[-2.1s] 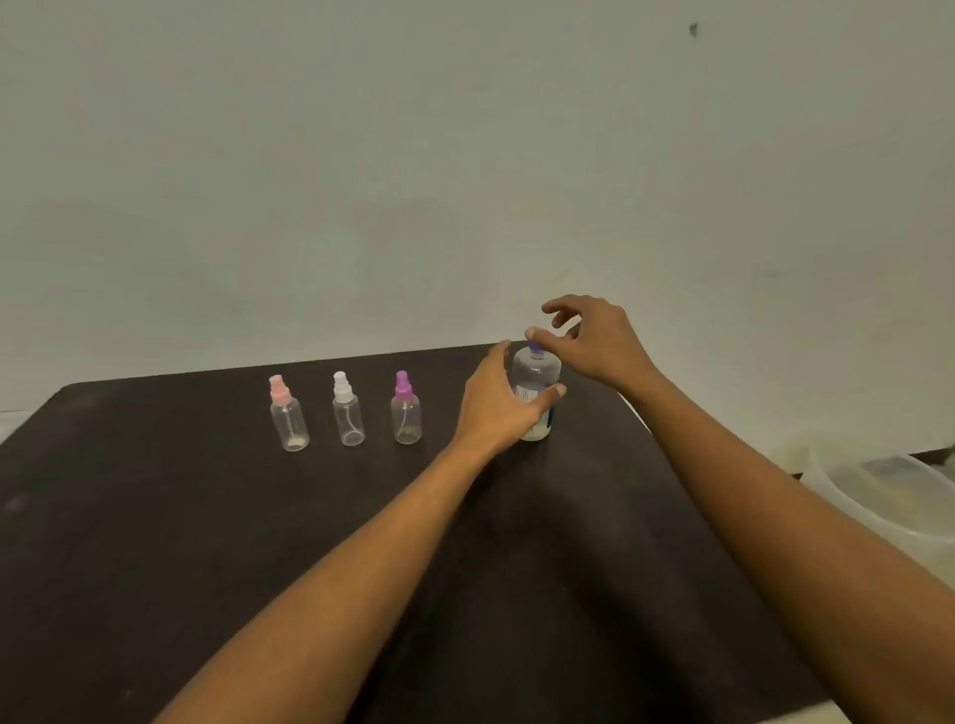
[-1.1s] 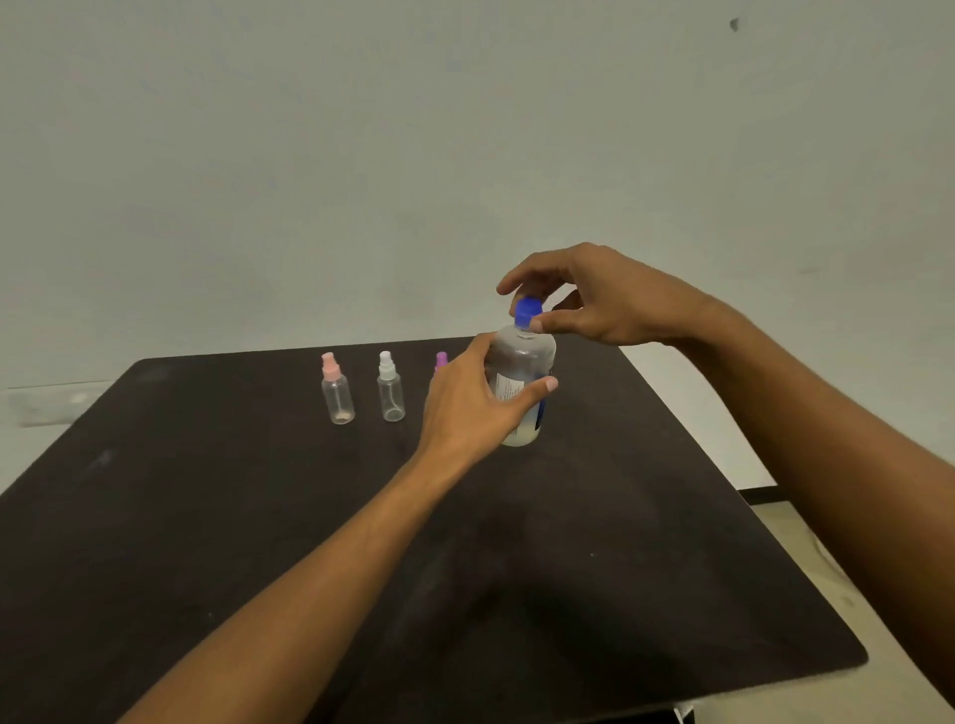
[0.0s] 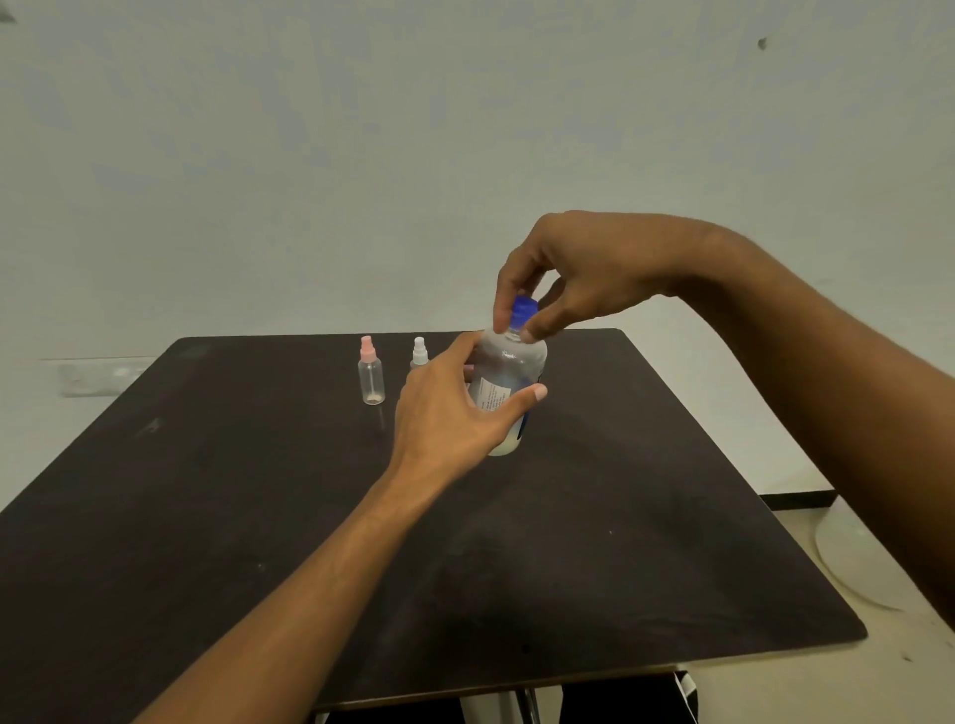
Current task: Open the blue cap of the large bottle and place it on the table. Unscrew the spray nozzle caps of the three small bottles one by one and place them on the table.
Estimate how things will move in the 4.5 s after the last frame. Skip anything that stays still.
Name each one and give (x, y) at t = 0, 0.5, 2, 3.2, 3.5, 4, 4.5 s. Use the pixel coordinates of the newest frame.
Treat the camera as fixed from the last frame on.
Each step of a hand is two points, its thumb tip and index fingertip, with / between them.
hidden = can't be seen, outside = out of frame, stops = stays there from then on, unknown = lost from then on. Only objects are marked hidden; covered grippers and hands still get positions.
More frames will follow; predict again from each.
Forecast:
large clear plastic bottle: (506, 388) (501, 393) (473, 455) (608, 418) (611, 415) (609, 424) (609, 424)
blue screw cap: (524, 311) (520, 316) (654, 422) (662, 444) stops
left hand: (545, 378)/(485, 334) (540, 386)/(481, 336) (509, 463)/(473, 410) (642, 425)/(607, 387) (647, 424)/(608, 382) (621, 420)/(572, 363) (506, 428)/(462, 369)
right hand: (505, 328)/(493, 319) (519, 332)/(498, 326) (654, 432)/(659, 411) (656, 455)/(664, 431) (659, 455)/(664, 431) (670, 433)/(685, 407) (613, 406)/(624, 374)

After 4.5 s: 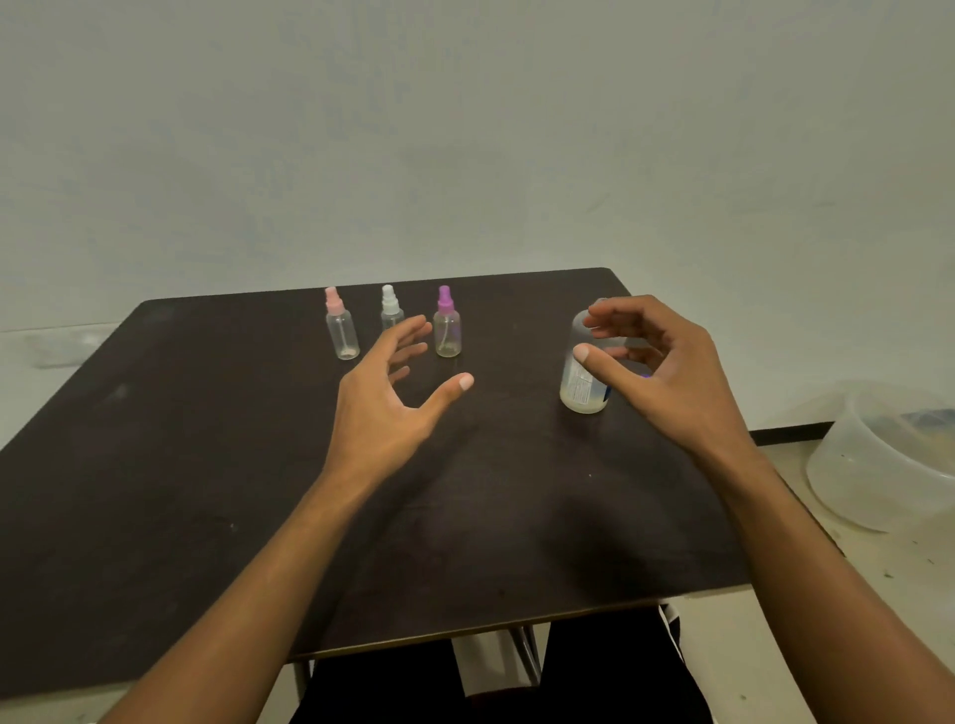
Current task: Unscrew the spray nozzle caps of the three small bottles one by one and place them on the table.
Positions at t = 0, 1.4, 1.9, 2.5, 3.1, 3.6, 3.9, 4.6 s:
small round clear bottle: (446, 333) (443, 331) (435, 354) (422, 387) stops
purple spray nozzle: (445, 297) (442, 294) (432, 298) (415, 329) (420, 337) (418, 331) (422, 339) (427, 325)
left hand: (469, 376)/(423, 315) (460, 334)/(441, 322) (454, 356)/(430, 328) (438, 393)/(410, 346) (444, 397)/(416, 351) (444, 399)/(418, 356) (446, 403)/(420, 360) (448, 409)/(424, 364)
right hand: (584, 347)/(596, 311) (435, 306)/(444, 300) (420, 318)/(434, 313) (397, 351)/(403, 326) (381, 344)/(402, 331) (382, 350)/(398, 334) (413, 367)/(411, 359) (423, 358)/(404, 349)

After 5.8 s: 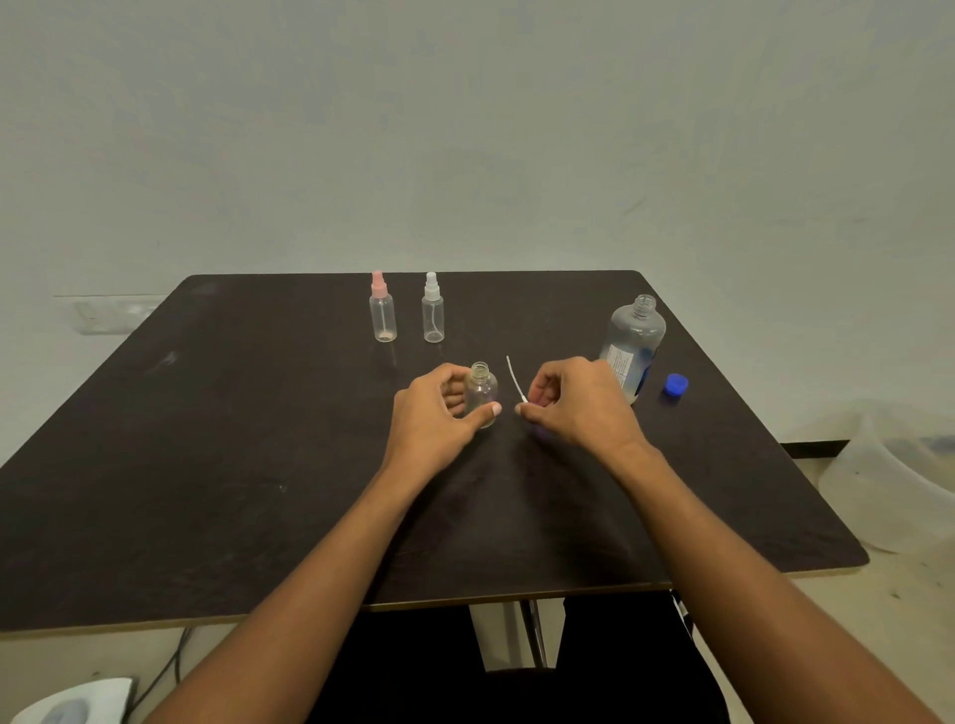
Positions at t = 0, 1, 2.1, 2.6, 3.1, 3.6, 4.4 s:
purple spray nozzle: (534, 406) (523, 436) stops
small slim clear bottle: (433, 319) (433, 319) (433, 319) (433, 319) (432, 310) (424, 309) (357, 383)
white spray nozzle: (431, 285) (431, 285) (431, 285) (431, 285) (429, 280) (422, 270) (347, 321)
left hand: (499, 412)/(480, 381) (503, 418)/(479, 375) (466, 391)/(432, 346) (444, 320)/(406, 291) (449, 308)/(428, 300) (438, 304)/(419, 294) (379, 369)/(370, 351)
right hand: (520, 408)/(536, 407) (510, 413)/(525, 420) (529, 347)/(535, 349) (459, 286)/(470, 278) (421, 290)/(433, 277) (417, 283)/(425, 272) (349, 335)/(340, 323)

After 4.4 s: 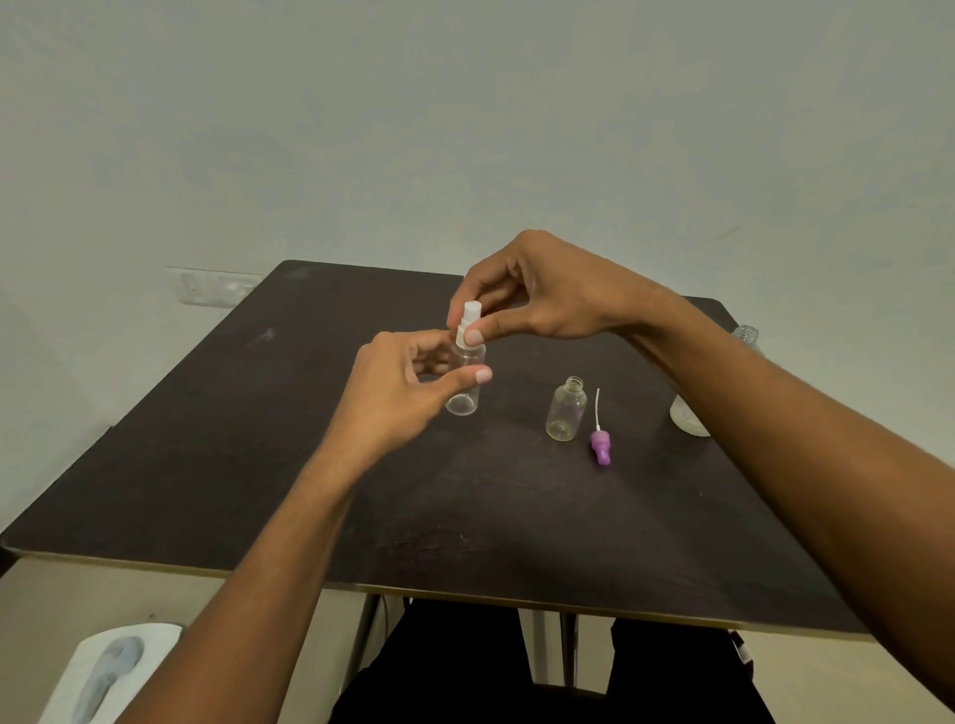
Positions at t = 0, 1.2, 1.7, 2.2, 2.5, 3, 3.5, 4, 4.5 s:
small slim clear bottle: (464, 379) (461, 381) (461, 383) (464, 388) (460, 385) (452, 393) (453, 394) (480, 396) (481, 402)
white spray nozzle: (470, 319) (473, 319) (473, 324) (477, 328) (482, 300) (532, 279) (554, 344) (527, 422) (511, 448)
left hand: (489, 369)/(479, 350) (490, 371)/(462, 343) (488, 375)/(460, 344) (490, 382)/(465, 349) (487, 386)/(465, 353) (476, 399)/(460, 366) (478, 395)/(463, 374) (502, 402)/(488, 379) (500, 412)/(484, 386)
right hand: (470, 333)/(460, 320) (441, 339)/(472, 336) (433, 332)/(462, 331) (441, 344)/(453, 332) (476, 325)/(453, 310) (514, 295)/(503, 280) (539, 347)/(550, 338) (509, 411)/(531, 410) (493, 441)/(511, 438)

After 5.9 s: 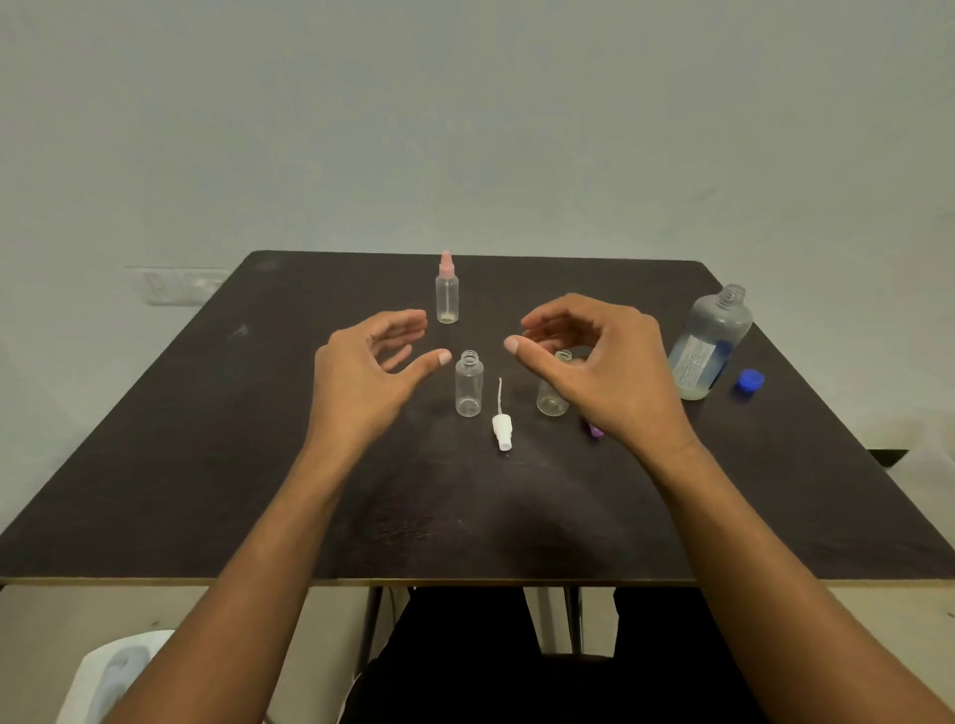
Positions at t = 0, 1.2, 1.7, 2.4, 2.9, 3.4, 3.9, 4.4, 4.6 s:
small slim clear bottle: (446, 299) (442, 297) (401, 280) (392, 300) (393, 304) (385, 307) (372, 323) (358, 366) (366, 384)
pink spray nozzle: (446, 264) (442, 259) (401, 220) (394, 230) (396, 234) (410, 210) (460, 214) (431, 353) (413, 410)
left hand: (447, 353)/(421, 315) (459, 296)/(442, 281) (422, 267)/(389, 248) (418, 289)/(380, 255) (421, 293)/(381, 258) (413, 307)/(380, 273) (398, 326)/(370, 299) (382, 369)/(362, 346) (387, 390)/(370, 364)
right hand: (511, 338)/(526, 328) (442, 268)/(446, 262) (387, 240)/(413, 239) (365, 245)/(393, 247) (361, 249)/(394, 252) (405, 232)/(391, 221) (444, 226)/(458, 213) (409, 364)/(435, 358) (398, 413)/(420, 409)

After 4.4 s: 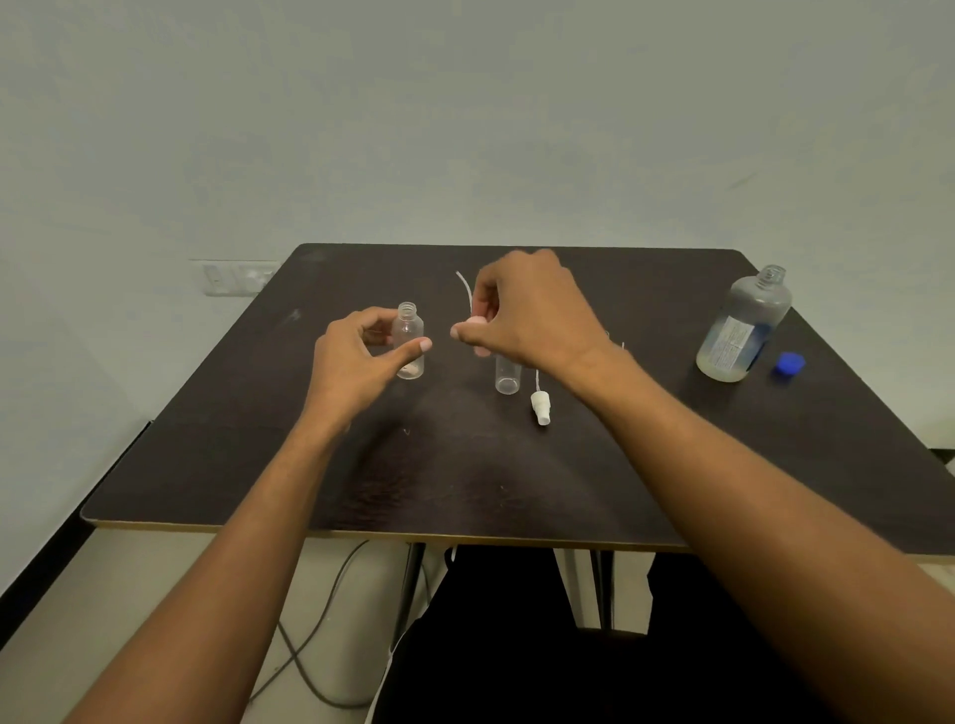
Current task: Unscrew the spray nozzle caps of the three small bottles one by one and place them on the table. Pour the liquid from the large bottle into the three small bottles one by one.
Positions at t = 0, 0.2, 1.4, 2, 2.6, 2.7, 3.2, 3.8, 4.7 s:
large clear plastic bottle: (743, 327) (743, 327) (743, 327) (743, 327) (743, 327) (743, 327) (743, 327) (743, 327) (832, 299)
small slim clear bottle: (407, 342) (414, 359) (426, 357) stops
pink spray nozzle: (477, 327) (459, 383) (452, 396) (452, 395) (456, 403) stops
left hand: (430, 345)/(411, 323) (433, 365)/(417, 341) (436, 368)/(406, 325) (433, 366)/(400, 321) (447, 335)/(410, 279) (471, 325)/(433, 262) (594, 326)/(566, 255) (631, 353)/(599, 301) (609, 371)/(594, 341)
right hand: (458, 337)/(482, 332) (445, 385)/(466, 382) (432, 391)/(453, 389) (428, 384)/(455, 387) (529, 334)/(548, 329) (570, 319)/(585, 310) (684, 320)/(693, 287) (769, 315)/(791, 301) (724, 331)/(760, 313)

